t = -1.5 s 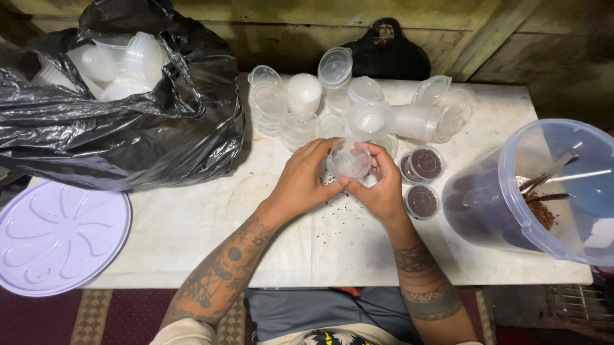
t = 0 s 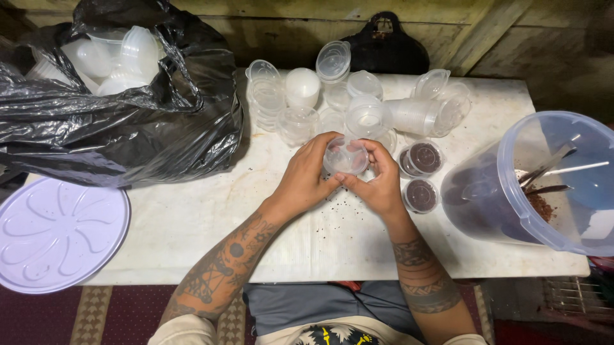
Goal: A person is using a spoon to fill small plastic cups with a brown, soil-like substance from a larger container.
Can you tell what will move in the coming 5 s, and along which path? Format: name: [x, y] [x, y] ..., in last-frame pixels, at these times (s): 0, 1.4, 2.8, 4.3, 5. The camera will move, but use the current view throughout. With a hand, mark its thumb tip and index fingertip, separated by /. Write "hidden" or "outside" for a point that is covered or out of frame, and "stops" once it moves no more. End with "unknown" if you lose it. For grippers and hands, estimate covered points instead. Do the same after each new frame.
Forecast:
metal spoon: [543, 190] [543, 190] [548, 194] [576, 168] [587, 153]
left hand: [342, 175]/[340, 135] [347, 177]/[339, 133] [360, 183]/[337, 138] stops
right hand: [336, 177]/[355, 142] [337, 177]/[353, 139] [531, 207]/[523, 188] [569, 160]/[566, 162] [609, 129]/[601, 137]

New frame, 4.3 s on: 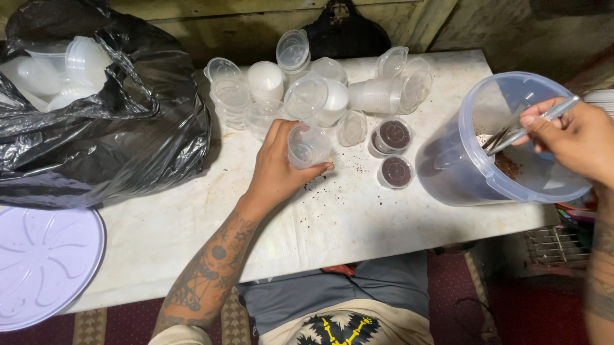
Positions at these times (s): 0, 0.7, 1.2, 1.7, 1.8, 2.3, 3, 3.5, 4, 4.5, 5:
small clear plastic cup with hinged lid: [309, 147] [309, 147] [312, 148] [320, 152] [322, 152] [320, 150] [328, 165] [327, 166] [324, 173] [309, 193] [308, 193]
metal spoon: [532, 125] [541, 109] [530, 75] [518, 39] [495, 43] [415, 76] [402, 114] [384, 166] [352, 199] [346, 206] [346, 200]
left hand: [331, 168]/[305, 128] [332, 168]/[305, 129] [328, 168]/[306, 128] [337, 169]/[314, 134] [339, 171]/[316, 134] [340, 173]/[314, 132] [347, 199]/[325, 147] [344, 188]/[325, 145] [338, 191]/[318, 153] [322, 204]/[299, 179] [323, 204]/[300, 178]
right hand: [525, 118]/[523, 120] [557, 84]/[552, 93] unknown

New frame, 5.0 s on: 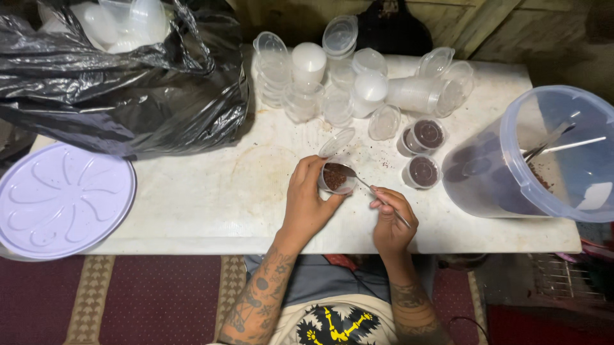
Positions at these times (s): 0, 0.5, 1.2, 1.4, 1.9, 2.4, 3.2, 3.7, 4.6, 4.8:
small clear plastic cup with hinged lid: [337, 177] [338, 179] [345, 136] [342, 143] [343, 144] [338, 144] [335, 149] [337, 145] [335, 148] [333, 150]
metal spoon: [372, 191] [377, 195] [391, 131] [389, 143] [391, 148] [389, 141] [377, 144] [380, 143] [377, 146] [375, 146]
left hand: [350, 191]/[331, 162] [351, 193]/[332, 164] [348, 159]/[346, 119] [346, 162]/[343, 124] [338, 163]/[340, 124] [337, 165]/[333, 123] [342, 168]/[338, 125] [331, 167]/[338, 120] [332, 168]/[335, 128] [338, 170]/[331, 131]
right hand: [386, 206]/[376, 193] [387, 200]/[379, 193] [415, 127]/[399, 130] [415, 140]/[400, 140] [405, 143]/[394, 146] [410, 136]/[396, 137] [395, 137]/[381, 140] [394, 136]/[381, 140] [394, 139]/[377, 143] [389, 140]/[372, 144]

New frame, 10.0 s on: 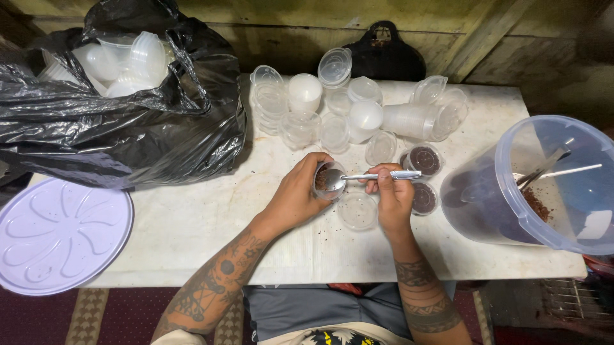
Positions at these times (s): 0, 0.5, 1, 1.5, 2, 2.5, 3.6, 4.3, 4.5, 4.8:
left hand: [332, 198]/[330, 161] [323, 194]/[326, 149] [323, 190]/[325, 150] [321, 193]/[325, 147] [328, 192]/[323, 153] [326, 194]/[328, 151] [330, 194]/[333, 154] [333, 199]/[331, 159] [332, 199]/[330, 155] [327, 195]/[326, 148]

